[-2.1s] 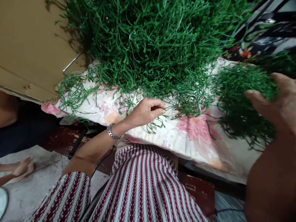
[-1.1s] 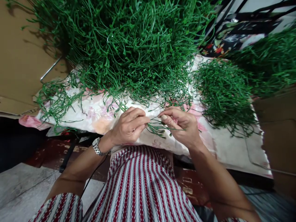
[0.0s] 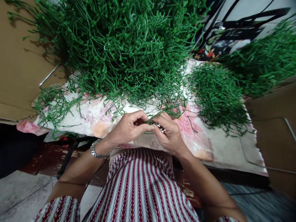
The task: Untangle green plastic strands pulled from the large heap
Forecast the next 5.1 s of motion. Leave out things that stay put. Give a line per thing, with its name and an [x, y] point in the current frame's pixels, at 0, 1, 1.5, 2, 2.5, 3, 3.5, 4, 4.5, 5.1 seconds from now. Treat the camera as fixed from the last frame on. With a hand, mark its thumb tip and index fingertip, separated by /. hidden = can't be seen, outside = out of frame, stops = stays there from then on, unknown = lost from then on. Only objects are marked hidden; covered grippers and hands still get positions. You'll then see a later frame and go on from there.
branched green plastic sprig: [151, 123] [147, 145] [141, 154] [150, 123] [150, 122] [154, 121] [157, 125] [160, 143] [162, 155] [152, 120]
left hand: [151, 125]/[145, 126] [140, 146]/[136, 148] [132, 149]/[130, 153] [152, 123]/[148, 125] [149, 114]/[145, 117] [155, 115]/[151, 118] [151, 123]/[153, 126] [152, 139]/[147, 143] [150, 146]/[147, 151] [149, 120]/[143, 124]
right hand: [150, 125]/[151, 126] [152, 145]/[150, 150] [160, 149]/[162, 155] [146, 130]/[149, 127] [147, 122]/[151, 129] [152, 125]/[157, 131] [153, 130]/[158, 134] [156, 142]/[158, 146] [161, 146]/[160, 151] [162, 129]/[159, 130]

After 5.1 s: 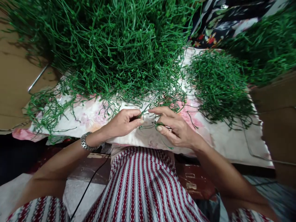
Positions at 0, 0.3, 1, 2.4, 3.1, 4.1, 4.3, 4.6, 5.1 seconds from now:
branched green plastic sprig: [147, 120] [146, 122] [139, 124] [150, 116] [150, 123] [150, 126] [150, 125] [150, 127] [152, 130]
left hand: [144, 120]/[139, 125] [146, 115]/[138, 122] [141, 110]/[137, 115] [159, 117]/[164, 109] [146, 120]/[148, 123] [142, 123]/[145, 124] [141, 123]/[143, 125] [142, 126]/[144, 128] [142, 128]/[144, 130]
right hand: [158, 129]/[156, 130] [146, 125]/[145, 123] [140, 127]/[139, 126] [146, 120]/[147, 127] [153, 123]/[146, 118] [150, 123]/[147, 120] [148, 126]/[146, 121] [148, 127]/[147, 125] [149, 128]/[144, 126]

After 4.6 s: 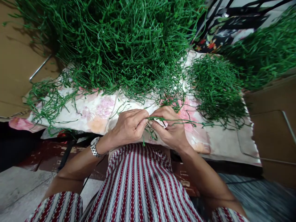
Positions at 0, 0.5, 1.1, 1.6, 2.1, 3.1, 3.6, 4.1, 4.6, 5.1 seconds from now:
branched green plastic sprig: [154, 121] [154, 124] [153, 126] [129, 146] [142, 111] [146, 117] [143, 106] [142, 109] [137, 110] [144, 111]
left hand: [146, 120]/[147, 122] [145, 122]/[147, 124] [148, 125]/[147, 128] [126, 134]/[124, 144] [134, 110]/[138, 112] [144, 115]/[141, 117] [141, 111]/[135, 113] [138, 111]/[133, 116] [136, 104]/[132, 105] [149, 102]/[145, 105]
right hand: [151, 120]/[150, 119] [152, 122]/[147, 120] [153, 123]/[148, 121] [171, 142]/[165, 147] [210, 120]/[203, 111] [141, 121]/[141, 124] [142, 123]/[140, 123] [148, 123]/[148, 128] [229, 82]/[221, 79] [146, 123]/[142, 119]

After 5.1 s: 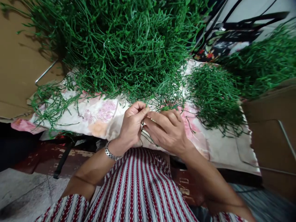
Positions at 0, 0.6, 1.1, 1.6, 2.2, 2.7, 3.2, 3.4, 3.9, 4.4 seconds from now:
branched green plastic sprig: [146, 117] [145, 108] [149, 124] [166, 135] [147, 118] [157, 119] [155, 119] [152, 120] [153, 121] [151, 126]
left hand: [151, 108]/[147, 111] [147, 110]/[144, 111] [152, 118]/[148, 121] [157, 134]/[162, 139] [148, 110]/[145, 110] [167, 113]/[166, 110] [151, 117]/[149, 117] [151, 119]/[150, 120] [145, 121]/[150, 120] [147, 125]/[150, 128]
right hand: [148, 129]/[144, 125] [148, 124]/[146, 122] [152, 130]/[148, 131] [155, 137]/[155, 136] [235, 96]/[236, 87] [150, 126]/[150, 126] [166, 115]/[159, 113] [151, 125]/[152, 117] [155, 123]/[153, 121] [151, 125]/[152, 126]

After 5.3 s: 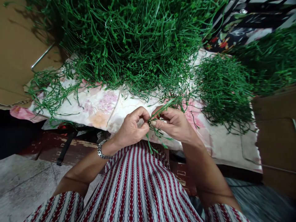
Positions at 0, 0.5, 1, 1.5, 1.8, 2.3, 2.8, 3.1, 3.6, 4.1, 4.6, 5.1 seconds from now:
branched green plastic sprig: [153, 121] [152, 122] [152, 119] [151, 125] [147, 141] [154, 126] [153, 126] [146, 119] [144, 120] [141, 119] [149, 114] [141, 109]
left hand: [144, 123]/[148, 121] [143, 121]/[151, 120] [148, 123]/[149, 122] [147, 127]/[141, 132] [142, 141]/[136, 147] [151, 121]/[151, 124] [154, 126]/[156, 128] [149, 121]/[146, 123] [147, 122]/[144, 123] [148, 118]/[143, 124] [151, 114]/[148, 118] [144, 107]/[141, 115]
right hand: [152, 121]/[152, 120] [152, 123]/[150, 123] [151, 120]/[149, 120] [151, 127]/[151, 130] [150, 140]/[153, 146] [147, 126]/[148, 124] [146, 133]/[147, 134] [147, 129]/[145, 132] [147, 128]/[150, 134] [149, 132]/[151, 138] [150, 126]/[150, 130] [146, 137]/[148, 140]

